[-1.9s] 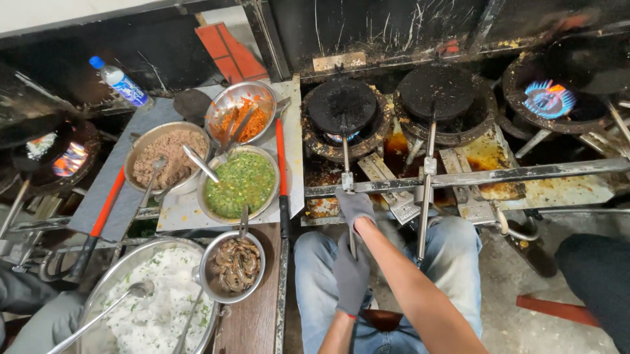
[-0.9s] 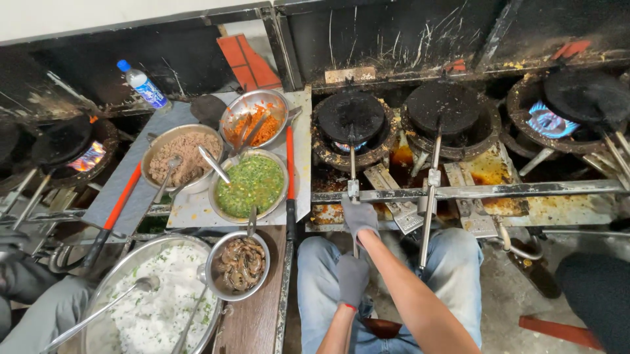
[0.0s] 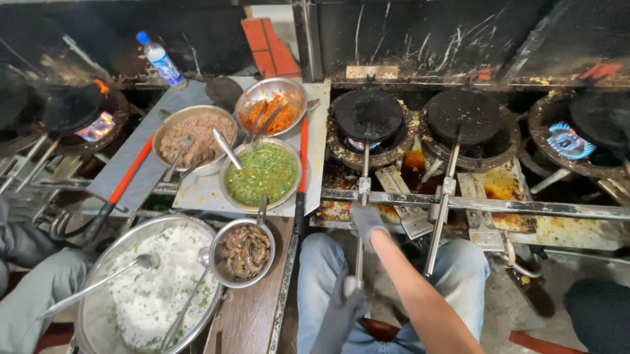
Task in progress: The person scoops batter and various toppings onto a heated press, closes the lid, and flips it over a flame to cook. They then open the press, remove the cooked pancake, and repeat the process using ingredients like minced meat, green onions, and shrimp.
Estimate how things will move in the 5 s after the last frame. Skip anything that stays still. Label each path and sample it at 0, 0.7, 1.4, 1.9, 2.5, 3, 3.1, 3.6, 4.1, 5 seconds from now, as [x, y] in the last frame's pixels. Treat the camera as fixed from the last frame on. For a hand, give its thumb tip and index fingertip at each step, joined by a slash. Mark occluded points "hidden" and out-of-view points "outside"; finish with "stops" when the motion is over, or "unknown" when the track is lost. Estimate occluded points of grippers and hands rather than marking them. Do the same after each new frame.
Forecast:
black round pancake press with long handles: [367, 115] [367, 118] [376, 99] [384, 98] [385, 92] [384, 90] [385, 86] [388, 78] [382, 80] [380, 90]
red-handled metal spatula: [303, 159] [322, 163] [362, 196] [335, 143] [360, 124] [360, 129] [358, 131] [339, 157] [356, 147] [306, 162]
pancake with toppings: hidden hidden [376, 85] [387, 79] [387, 74] [381, 79] [379, 82] [352, 84] [373, 98] [368, 101]
left hand: [358, 291]/[347, 273] [320, 219]/[305, 212] [345, 241]/[345, 224] [319, 178]/[321, 166] [351, 145]/[352, 144] [349, 156]/[349, 151] [346, 160]/[346, 151] [332, 200]/[342, 204] [351, 198]/[340, 182] [306, 214]/[296, 201]
right hand: [354, 206]/[349, 214] [344, 274]/[356, 271] [400, 21]/[407, 55] [391, 24]/[394, 33] [394, 17]/[401, 28] [387, 9]/[393, 22] [396, 3]/[398, 13] outside/[408, 11] outside outside/[418, 28]

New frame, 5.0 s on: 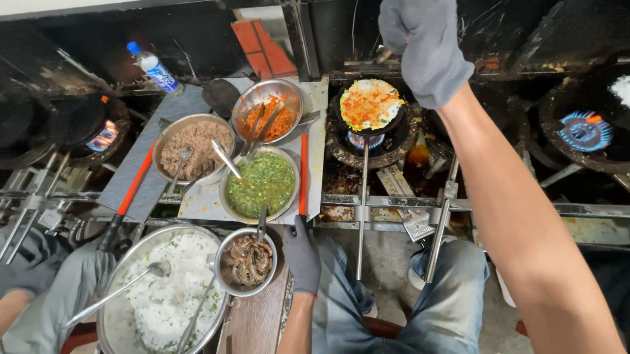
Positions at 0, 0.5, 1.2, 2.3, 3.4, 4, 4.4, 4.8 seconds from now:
black round pancake press with long handles: [370, 118] [361, 131] [356, 134] [355, 137] [355, 132] [355, 133] [366, 119] [388, 96]
small metal ladle: [262, 221] [244, 199] [237, 213] [255, 207] [235, 221] [236, 211] [272, 149] [358, 90]
left hand: [308, 229]/[296, 216] [252, 203]/[251, 197] [228, 234]/[226, 224] [262, 230]/[258, 214] [193, 232]/[212, 225] [198, 226]/[217, 219] [226, 158]/[246, 156] [328, 88]/[338, 90]
right hand: [409, 13]/[410, 48] [403, 35]/[408, 64] [399, 46]/[401, 70] [396, 51]/[392, 74] [401, 51]/[397, 75] [399, 51]/[396, 76] [397, 7]/[404, 39] outside

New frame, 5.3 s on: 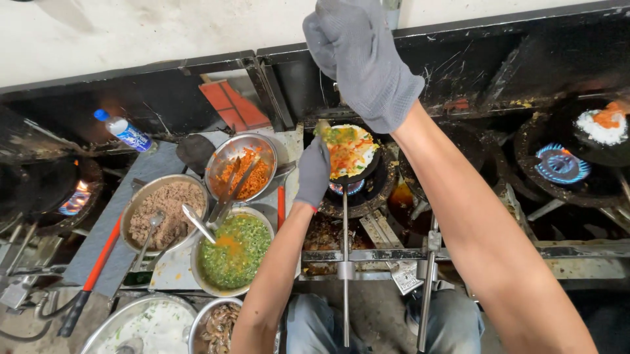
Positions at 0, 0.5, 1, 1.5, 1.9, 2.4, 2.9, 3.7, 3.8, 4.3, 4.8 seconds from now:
black round pancake press with long handles: [349, 165] [348, 165] [348, 161] [339, 161] [332, 167] [329, 171] stops
small metal ladle: [322, 133] [332, 138] [341, 137] [342, 154] [336, 163] [335, 165] [328, 159] [342, 161] [339, 167] [308, 159] [328, 167]
left hand: [326, 145]/[321, 137] [314, 143]/[320, 143] [320, 142]/[324, 140] [323, 158]/[328, 161] [323, 172]/[324, 168] [325, 176]/[327, 171] [317, 175]/[318, 168] [323, 176]/[327, 171] [320, 179]/[322, 174] [299, 174]/[299, 166] [309, 190]/[311, 182]
right hand: outside/[348, 61] [339, 5]/[360, 67] [332, 9]/[354, 76] [308, 27]/[332, 85] [305, 37]/[328, 86] [299, 54]/[320, 95] [294, 66]/[320, 101] [298, 65]/[327, 101] [302, 63]/[318, 108] [301, 66]/[319, 102] [295, 66]/[319, 107]

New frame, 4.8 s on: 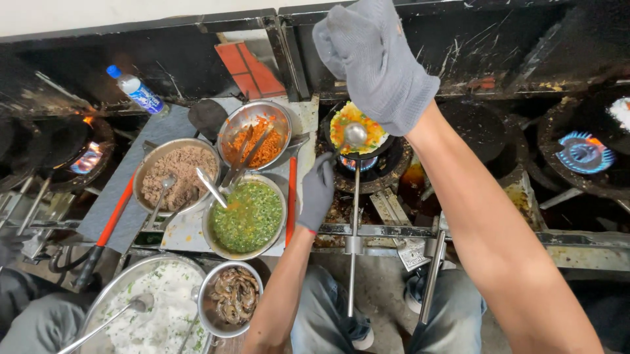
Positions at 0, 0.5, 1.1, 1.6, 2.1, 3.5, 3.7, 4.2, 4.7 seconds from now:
black round pancake press with long handles: [361, 141] [365, 139] [371, 142] [371, 143] [364, 150] [358, 181] [356, 189] [362, 167] [362, 152]
small metal ladle: [348, 141] [329, 135] [376, 130] [358, 127] [341, 123] [354, 154] [353, 153] [289, 188] [244, 261]
left hand: [327, 163]/[329, 155] [315, 159]/[315, 151] [360, 147]/[362, 139] [367, 131]/[366, 123] [335, 144]/[332, 134] [352, 197]/[354, 178] [350, 198]/[353, 178] [287, 251]/[285, 235] [333, 343]/[319, 322]
right hand: [345, 15]/[360, 70] [352, 11]/[367, 62] [357, 22]/[373, 68] [346, 39]/[370, 68] [347, 40]/[366, 71] [355, 122]/[373, 144] [365, 133]/[381, 144] [360, 202]/[375, 210] [361, 313]/[346, 310]

